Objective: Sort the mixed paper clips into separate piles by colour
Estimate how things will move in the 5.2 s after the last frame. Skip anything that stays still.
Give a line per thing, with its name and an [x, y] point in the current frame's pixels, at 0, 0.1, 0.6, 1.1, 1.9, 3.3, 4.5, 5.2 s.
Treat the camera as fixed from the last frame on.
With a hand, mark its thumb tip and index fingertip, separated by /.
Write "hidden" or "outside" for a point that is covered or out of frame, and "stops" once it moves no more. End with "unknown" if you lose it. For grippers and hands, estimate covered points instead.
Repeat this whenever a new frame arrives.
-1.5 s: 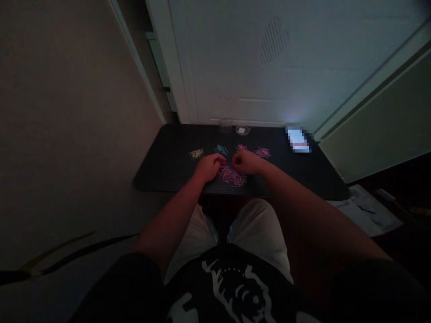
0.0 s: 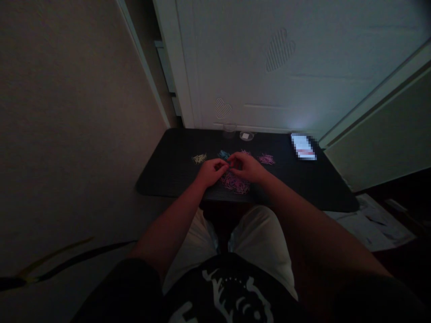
pink paper clip: [229, 166] [228, 165] [230, 164] [240, 160] [251, 156] hidden hidden hidden
right hand: [231, 170]/[228, 164] [230, 168]/[228, 166] [232, 163]/[230, 163] [243, 161]/[240, 161] [253, 157]/[252, 155] [238, 166]/[236, 167] stops

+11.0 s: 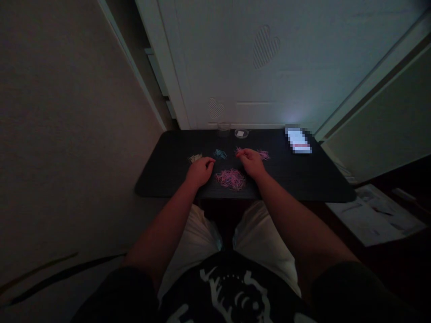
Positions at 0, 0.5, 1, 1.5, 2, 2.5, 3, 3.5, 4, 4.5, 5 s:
left hand: [213, 163]/[216, 162] [212, 172]/[218, 169] [216, 174]/[220, 172] [216, 173]/[220, 171] [216, 169]/[220, 169] [230, 166]/[228, 158] [227, 164]/[230, 157] [227, 164]/[227, 165] stops
right hand: [240, 156]/[237, 158] [248, 173]/[243, 171] [248, 177]/[245, 177] [249, 174]/[248, 174] [247, 172]/[246, 171] [231, 158]/[231, 159] [231, 161]/[230, 163] [231, 164]/[230, 166] stops

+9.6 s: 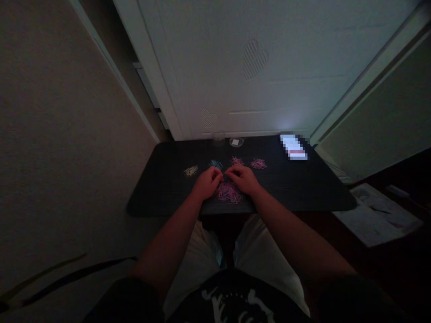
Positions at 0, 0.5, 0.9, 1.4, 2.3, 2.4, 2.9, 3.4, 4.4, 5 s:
blue paper clip: [223, 175] [222, 176] [222, 175] [221, 177] [223, 175] [223, 175] [225, 175] [224, 175] [216, 162] hidden
left hand: [222, 175]/[222, 177] [221, 175]/[221, 177] [221, 176]/[221, 177] [221, 176]/[220, 178] [223, 177]/[221, 179] [222, 177]/[222, 179] [222, 177]/[221, 179] [222, 178]/[221, 179] [216, 161]/[215, 161] [219, 181]/[220, 178]
right hand: [227, 173]/[225, 174] [237, 164]/[238, 166] [226, 176]/[225, 170] [243, 160]/[243, 163] [227, 173]/[226, 176] [230, 169]/[231, 172] [229, 171]/[229, 174] [227, 175]/[227, 177] [233, 168]/[236, 172] [233, 169]/[234, 173]

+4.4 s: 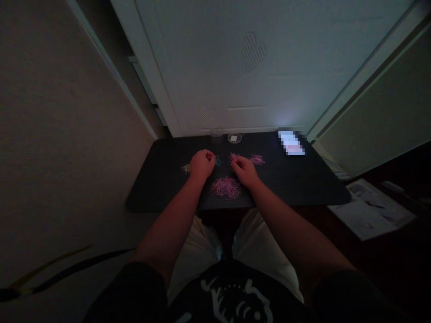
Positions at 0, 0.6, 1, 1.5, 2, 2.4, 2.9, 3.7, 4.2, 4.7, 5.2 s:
tangled paper clips: hidden hidden hidden [232, 178] [224, 177] [223, 177] [222, 177] [227, 171] stops
left hand: [214, 158]/[214, 158] [218, 177]/[219, 174] [215, 179]/[217, 176] [214, 178]/[219, 176] [222, 184]/[222, 176] [219, 179]/[219, 178] [219, 179]/[219, 178] [227, 171]/[225, 173] [222, 170]/[221, 173] [225, 172]/[224, 173] [225, 172]/[224, 174]
right hand: [232, 164]/[234, 168] [231, 166]/[233, 169] [235, 181]/[235, 180] [234, 178]/[233, 180] [227, 178]/[226, 178] [227, 180]/[226, 180] [225, 178]/[225, 179] [228, 171]/[228, 173] [232, 168]/[235, 171] [232, 169]/[234, 171] [230, 171]/[231, 173]

